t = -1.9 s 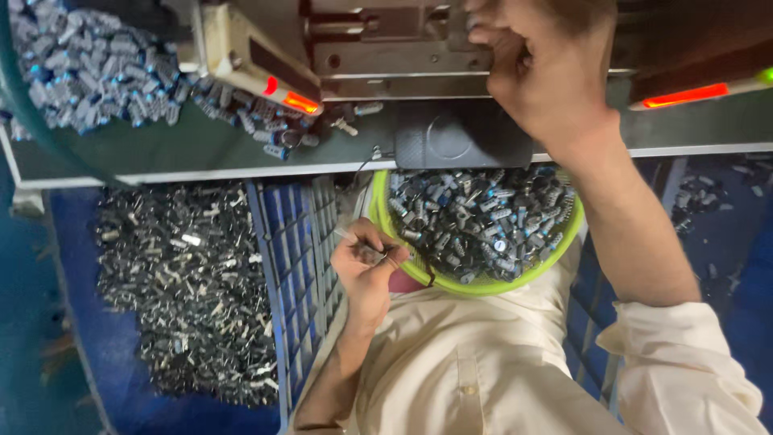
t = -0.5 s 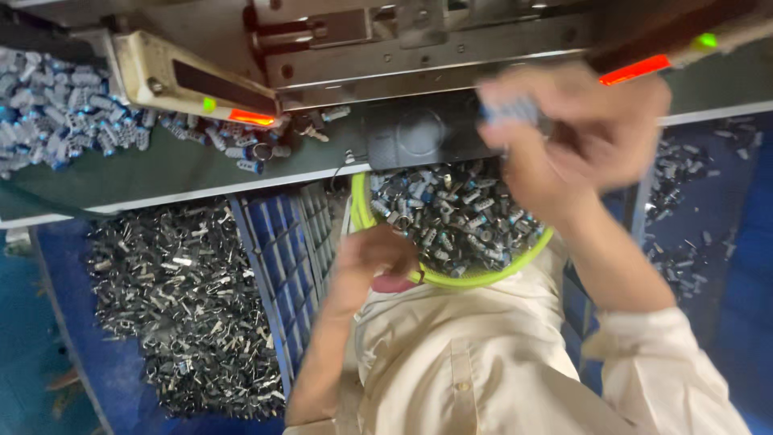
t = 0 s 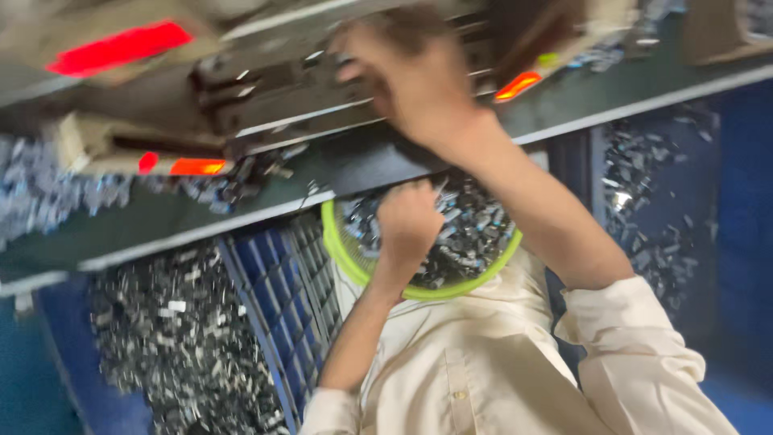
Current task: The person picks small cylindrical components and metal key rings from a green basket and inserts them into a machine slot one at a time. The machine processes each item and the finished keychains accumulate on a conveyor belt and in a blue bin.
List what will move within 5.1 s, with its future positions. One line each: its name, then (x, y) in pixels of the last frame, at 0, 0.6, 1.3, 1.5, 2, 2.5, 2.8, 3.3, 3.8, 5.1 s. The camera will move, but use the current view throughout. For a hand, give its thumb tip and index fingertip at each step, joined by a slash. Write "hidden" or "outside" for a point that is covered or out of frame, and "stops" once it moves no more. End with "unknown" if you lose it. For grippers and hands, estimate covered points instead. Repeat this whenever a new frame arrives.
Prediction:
grey and blue lock cylinder: hidden (380, 261) (445, 228) (427, 167) (340, 51) (344, 68) hidden hidden hidden hidden
grey and blue lock cylinder: hidden hidden hidden hidden hidden hidden (433, 240) (344, 74) (351, 61) hidden
left hand: (437, 193)/(425, 194) (371, 266)/(372, 270) (337, 302)/(345, 296) (361, 283)/(371, 280) (431, 219)/(425, 217) (422, 249)/(418, 240) (413, 262)/(419, 252) (397, 250)/(395, 241) (425, 223)/(429, 216) (393, 246)/(402, 238)
right hand: (374, 75)/(352, 55) (411, 242)/(404, 212) (434, 231)/(445, 210) (412, 164)/(432, 142) (384, 82)/(348, 63) (441, 242)/(442, 228) (441, 244)/(449, 229) (394, 101)/(373, 90) (412, 89)/(374, 80) (433, 133)/(454, 117)

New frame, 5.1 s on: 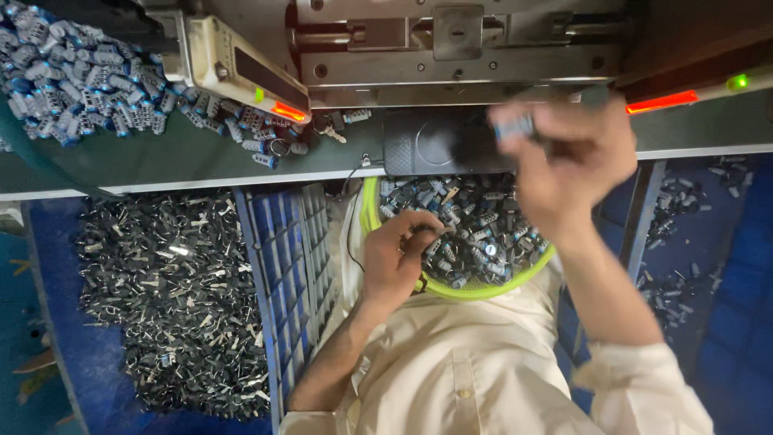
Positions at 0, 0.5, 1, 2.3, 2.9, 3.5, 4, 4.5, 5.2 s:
grey and blue lock cylinder: (513, 126) (469, 31) (456, 37) hidden hidden hidden hidden hidden hidden
grey and blue lock cylinder: hidden hidden (449, 241) hidden (429, 39) hidden hidden hidden hidden
grey and blue lock cylinder: hidden hidden hidden hidden hidden hidden (492, 245) (483, 248) (460, 30)
black-headed keys on ring: (423, 233) (398, 250) hidden hidden hidden hidden hidden hidden hidden
black-headed keys on ring: hidden hidden hidden hidden hidden hidden (475, 249) (455, 281) (407, 285)
left hand: (427, 235)/(438, 228) (412, 243)/(422, 252) (450, 244)/(447, 231) (453, 209)/(432, 217) (468, 235)/(471, 225) (460, 235)/(462, 235) (487, 255)/(476, 241) (461, 298)/(469, 296) (419, 287)/(436, 281)
right hand: (513, 129)/(547, 116) (511, 91)/(485, 86) (462, 250)/(466, 241) unknown

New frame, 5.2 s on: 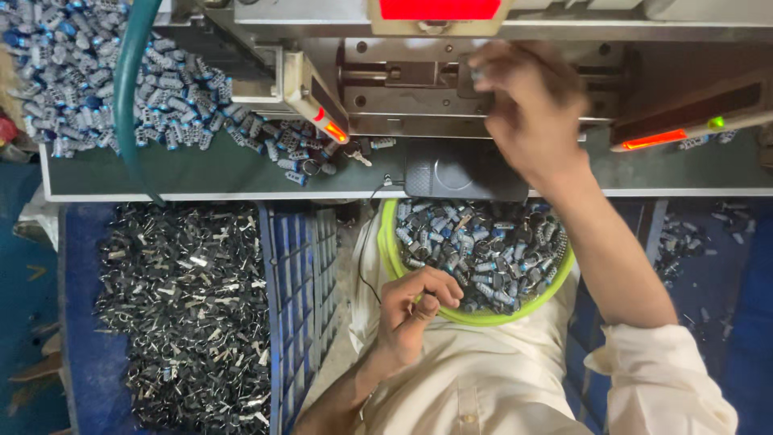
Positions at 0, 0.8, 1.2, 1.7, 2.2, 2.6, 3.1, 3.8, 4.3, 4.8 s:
grey and blue lock cylinder: hidden hidden (477, 255) (456, 247) (494, 67) hidden hidden hidden hidden hidden
grey and blue lock cylinder: hidden hidden hidden hidden hidden hidden (462, 265) (473, 280) (498, 122) (481, 105)
black-headed keys on ring: hidden hidden (455, 257) (382, 296) hidden hidden hidden hidden hidden hidden
black-headed keys on ring: hidden hidden hidden hidden hidden hidden hidden (448, 279) (423, 265) (404, 282)
left hand: (432, 302)/(446, 301) (445, 282)/(441, 285) (465, 261)/(464, 248) (395, 292)/(390, 283) (400, 281)/(408, 273) (444, 268)/(451, 258) (450, 261)/(455, 252) (461, 285)/(457, 276) (416, 264)/(419, 261) (422, 277)/(426, 283)
right hand: (508, 98)/(500, 83) (459, 283)/(457, 255) (487, 264)/(492, 254) (457, 250)/(474, 243) (507, 71)/(494, 63) (507, 227)/(496, 225) (464, 280)/(474, 258) (472, 283)/(489, 275) (508, 132)/(518, 129) (503, 103)/(488, 99)

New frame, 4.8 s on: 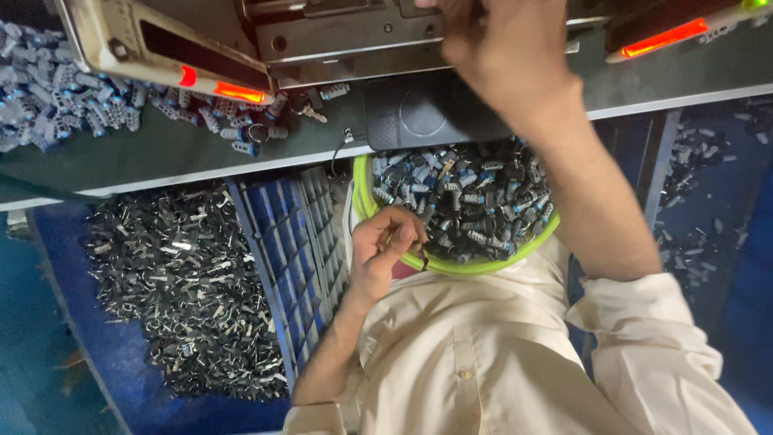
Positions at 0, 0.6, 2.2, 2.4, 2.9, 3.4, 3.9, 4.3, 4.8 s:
grey and blue lock cylinder: (447, 16) outside hidden hidden hidden hidden hidden hidden hidden
grey and blue lock cylinder: hidden hidden hidden hidden hidden hidden (473, 214) (524, 210) hidden
left hand: (407, 232)/(414, 236) (440, 233)/(432, 218) (432, 169)/(432, 158) (438, 180)/(432, 179) (446, 211)/(433, 206) (431, 217)/(429, 200) (455, 223)/(461, 201) (491, 250)/(520, 228) (417, 228)/(414, 213)
right hand: (472, 8)/(451, 5) (460, 232)/(471, 220) unknown

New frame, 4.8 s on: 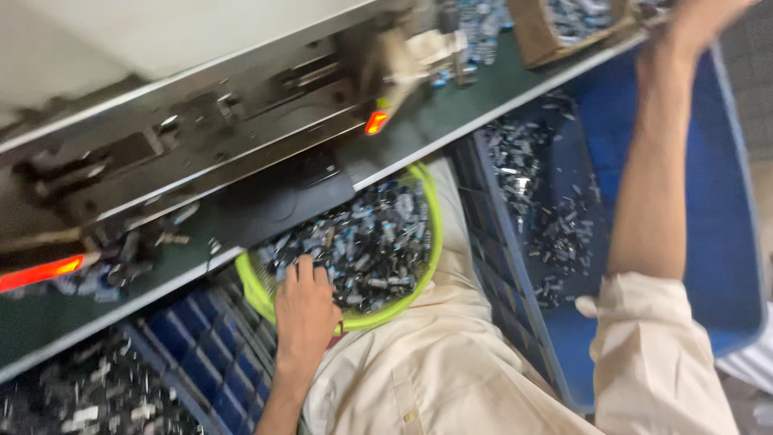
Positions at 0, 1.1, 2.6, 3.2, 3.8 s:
left hand: (331, 291)/(322, 278) (348, 282)/(338, 274) (344, 284)/(335, 270) (322, 306)/(322, 298) (338, 294)/(325, 274)

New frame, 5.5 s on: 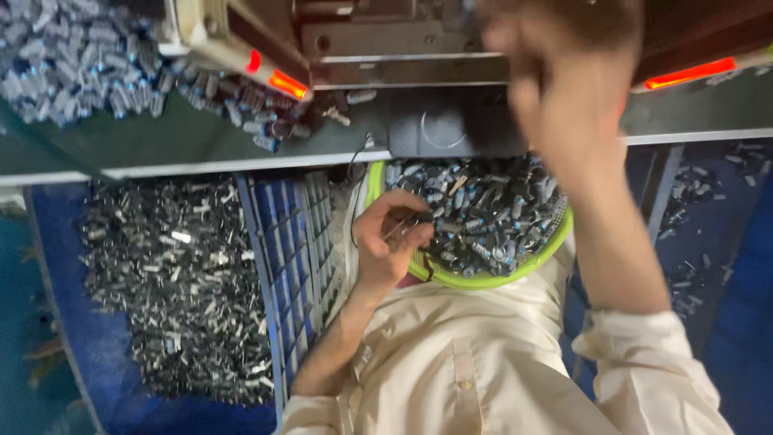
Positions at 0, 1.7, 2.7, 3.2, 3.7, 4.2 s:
grey and blue lock cylinder: hidden hidden (444, 243) (464, 241) (508, 148) hidden
black-headed keys on ring: hidden hidden (427, 247) (431, 245) (406, 233) (383, 249)
left hand: (430, 228)/(421, 209) (418, 206)/(419, 187) (430, 241)/(433, 228) (448, 251)/(443, 237) (415, 238)/(422, 225) (394, 243)/(401, 244)
right hand: (534, 72)/(517, 85) (499, 25)/(478, 12) (447, 245)/(448, 230) (456, 244)/(484, 236) (504, 148)/(536, 140) (506, 15)/(479, 22)

